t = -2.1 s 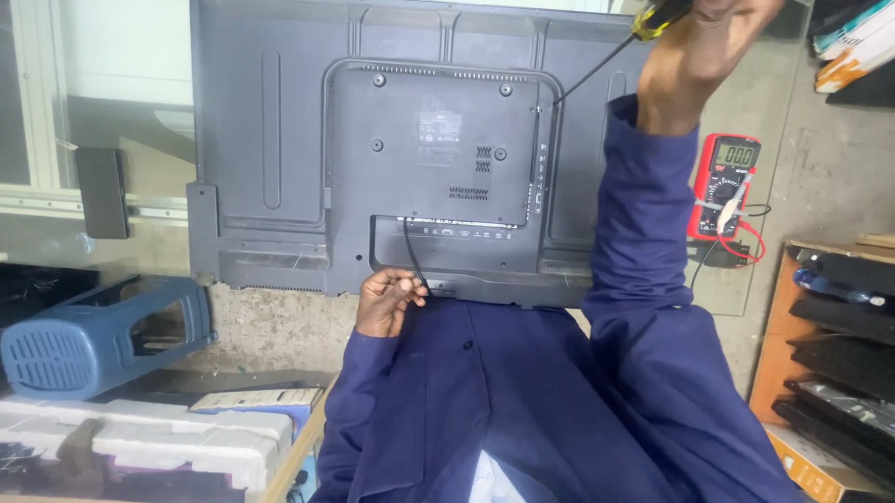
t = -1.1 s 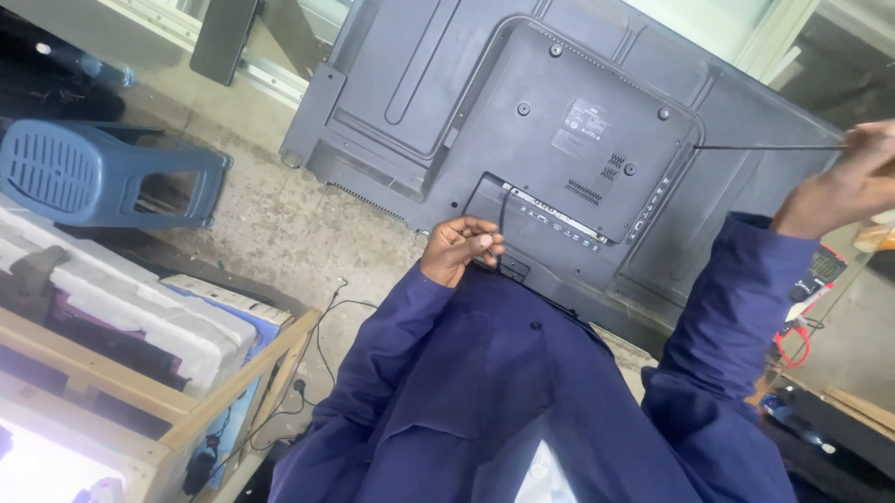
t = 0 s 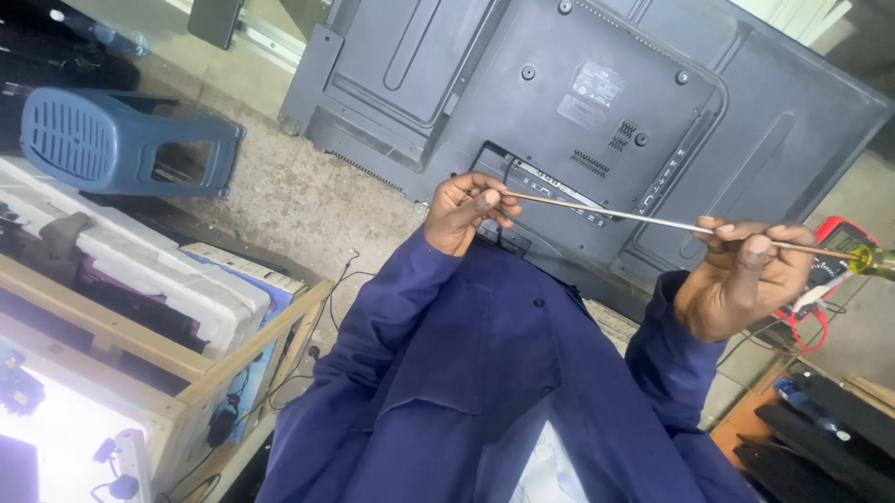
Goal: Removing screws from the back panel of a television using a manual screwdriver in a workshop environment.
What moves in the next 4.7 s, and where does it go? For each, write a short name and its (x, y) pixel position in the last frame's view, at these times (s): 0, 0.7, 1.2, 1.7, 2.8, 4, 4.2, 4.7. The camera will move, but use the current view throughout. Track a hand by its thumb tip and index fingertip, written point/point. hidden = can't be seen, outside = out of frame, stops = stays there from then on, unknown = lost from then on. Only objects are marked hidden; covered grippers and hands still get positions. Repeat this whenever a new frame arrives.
long screwdriver with yellow and black handle: (783, 245) (780, 259) (771, 242) (607, 127) (533, 25) (502, 11) (504, 34) (477, 1)
left hand: (498, 194)/(505, 191) (508, 195)/(514, 191) (428, 140)/(452, 138) (424, 130)/(436, 134) (415, 130)/(426, 125) (457, 32)/(470, 35) (475, 59)/(465, 35) (465, 36)/(479, 43)
right hand: (760, 235)/(772, 236) (734, 243)/(736, 243) (741, 218)/(753, 227) (552, 92)/(572, 92) (473, 15)/(477, 27) (454, 8)/(465, 16) (456, 9)/(475, 50) (436, 0)/(449, 7)

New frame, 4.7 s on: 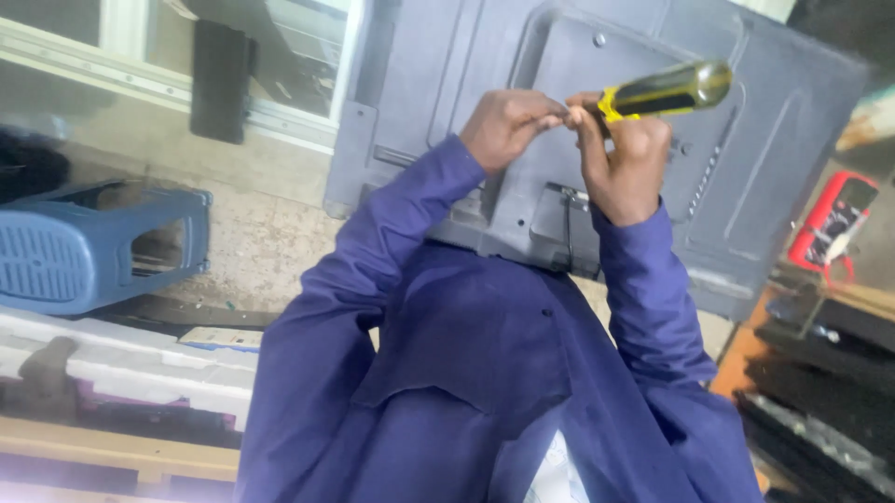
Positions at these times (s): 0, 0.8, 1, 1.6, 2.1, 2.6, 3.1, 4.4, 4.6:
long screwdriver with yellow and black handle: (613, 105) (612, 117) (605, 114) (615, 112) (607, 125) (611, 112) (599, 79) (718, 263) (709, 259)
left hand: (561, 118)/(566, 118) (502, 155)/(512, 153) (495, 186)/(506, 175) (495, 176)/(501, 180) (509, 197)/(507, 182) (511, 196)/(516, 189) (487, 186)/(492, 176) (504, 195)/(506, 190) (498, 191)/(500, 184)
right hand: (570, 110)/(573, 109) (689, 99)/(677, 69) (692, 100)/(662, 79) (713, 56)/(685, 63) (706, 102)/(682, 59) (724, 67)/(692, 50) (573, 82)/(576, 66) (683, 245)/(681, 244) (672, 243)/(672, 238)

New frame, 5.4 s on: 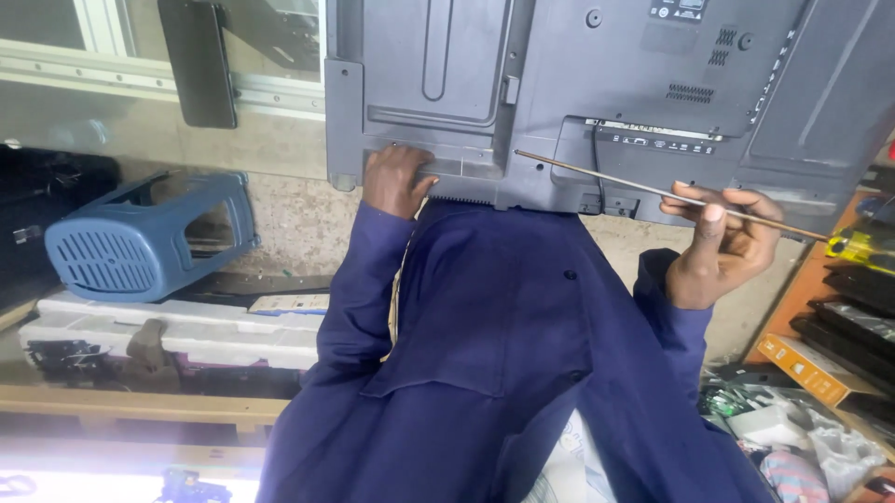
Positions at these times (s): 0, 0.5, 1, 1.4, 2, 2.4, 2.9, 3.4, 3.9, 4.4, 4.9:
long screwdriver with yellow and black handle: (769, 224) (855, 278) outside outside outside outside outside outside outside outside outside
left hand: (436, 178)/(430, 161) (487, 181)/(480, 152) (482, 158)/(463, 151) (490, 162)/(473, 141) (690, 144)/(666, 142) (743, 109)/(719, 115) (743, 105)/(724, 111) (747, 105)/(729, 109) (754, 102)/(731, 109) (749, 103)/(728, 111) (744, 104)/(725, 109)
right hand: (719, 203)/(731, 197) (791, 240)/(808, 231) outside outside outside outside outside outside outside outside outside

